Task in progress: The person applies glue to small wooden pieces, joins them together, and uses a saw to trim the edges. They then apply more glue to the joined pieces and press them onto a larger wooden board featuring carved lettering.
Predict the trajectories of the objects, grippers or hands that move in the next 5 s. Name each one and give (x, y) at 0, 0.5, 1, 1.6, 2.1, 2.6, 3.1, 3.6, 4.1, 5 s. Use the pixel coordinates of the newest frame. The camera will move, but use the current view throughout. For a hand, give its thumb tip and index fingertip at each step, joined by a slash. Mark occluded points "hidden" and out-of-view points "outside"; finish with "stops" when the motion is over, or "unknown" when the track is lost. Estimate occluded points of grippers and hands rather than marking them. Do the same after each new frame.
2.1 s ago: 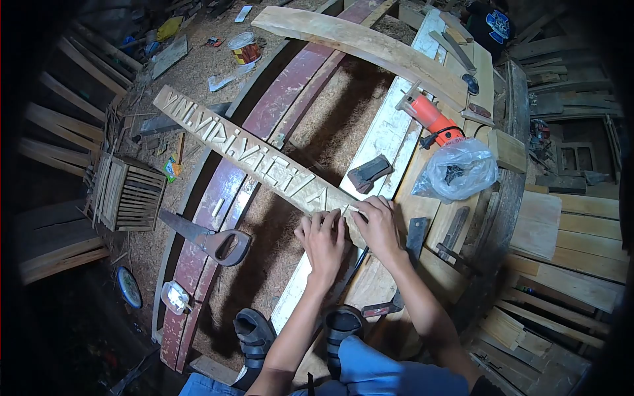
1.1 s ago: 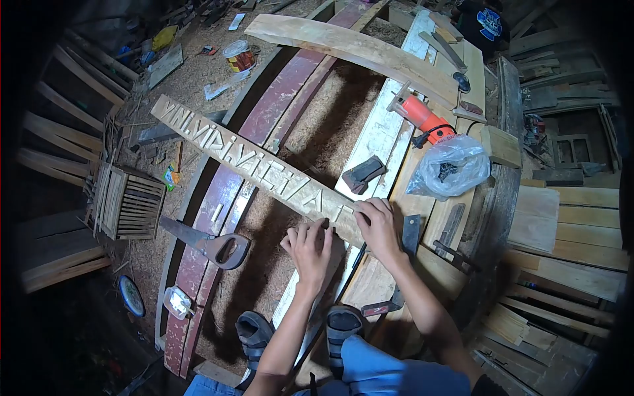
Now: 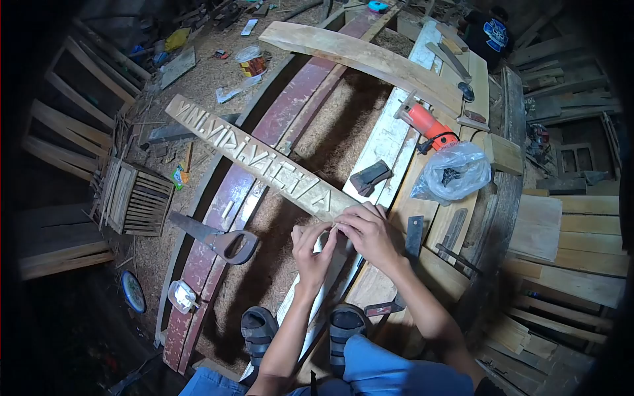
small wooden piece: (335, 225) (275, 248) (180, 284) (161, 315) (176, 306) (181, 299) (178, 300) (180, 299) (179, 298) (130, 310)
thin wooden glue stick: (193, 304) (193, 304) (193, 304) (193, 304) (179, 299) (181, 291) (183, 292) (187, 289) (182, 283) (111, 297)
small square tub of white glue: (182, 296) (182, 296) (182, 296) (182, 296) (182, 296) (181, 287) (179, 288) (180, 287) (181, 287) (155, 308)
left hand: (334, 232)/(330, 223) (274, 254)/(272, 242) (185, 287)/(177, 268) (159, 318)/(159, 313) (175, 307)/(177, 304) (180, 301)/(182, 297) (178, 302)/(180, 298) (180, 301)/(181, 297) (180, 300)/(181, 297) (135, 321)/(123, 296)
right hand: (343, 225)/(340, 217) (281, 249)/(280, 243) (193, 291)/(177, 282) (189, 309)/(180, 293) (175, 303)/(175, 297) (179, 294)/(177, 289) (179, 296)/(178, 290) (181, 293)/(181, 288) (176, 286)/(179, 281) (105, 300)/(110, 285)

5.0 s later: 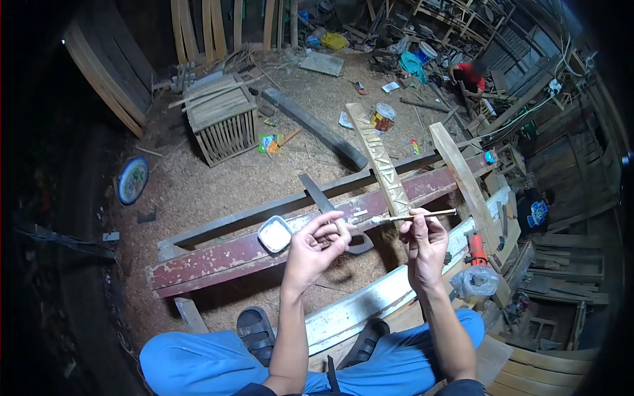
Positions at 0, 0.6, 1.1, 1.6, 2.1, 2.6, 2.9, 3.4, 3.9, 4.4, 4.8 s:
small wooden piece: (342, 226) (370, 218) (370, 240) (374, 238) (368, 229) (367, 229) (369, 232) (368, 230) (366, 228) (370, 230) (371, 236)
thin wooden glue stick: (416, 216) (431, 208) (418, 223) (418, 227) (418, 226) (416, 227) (418, 228) (418, 224) (422, 221) (419, 229) (414, 223)
left hand: (345, 237)/(339, 210) (373, 223)/(367, 203) (375, 254)/(369, 218) (375, 255)/(374, 220) (370, 246)/(369, 209) (369, 247)/(367, 207) (372, 249)/(368, 208) (372, 247)/(369, 209) (370, 243)/(367, 208) (370, 248)/(370, 214) (370, 251)/(372, 220)
right hand: (417, 214)/(408, 207) (445, 201)/(433, 200) (423, 216)/(415, 212) (420, 226)/(414, 219) (423, 226)/(412, 216) (424, 227)/(411, 213) (426, 225)/(416, 215) (427, 223)/(416, 214) (431, 222)/(422, 212) (430, 227)/(418, 219) (426, 223)/(412, 214)

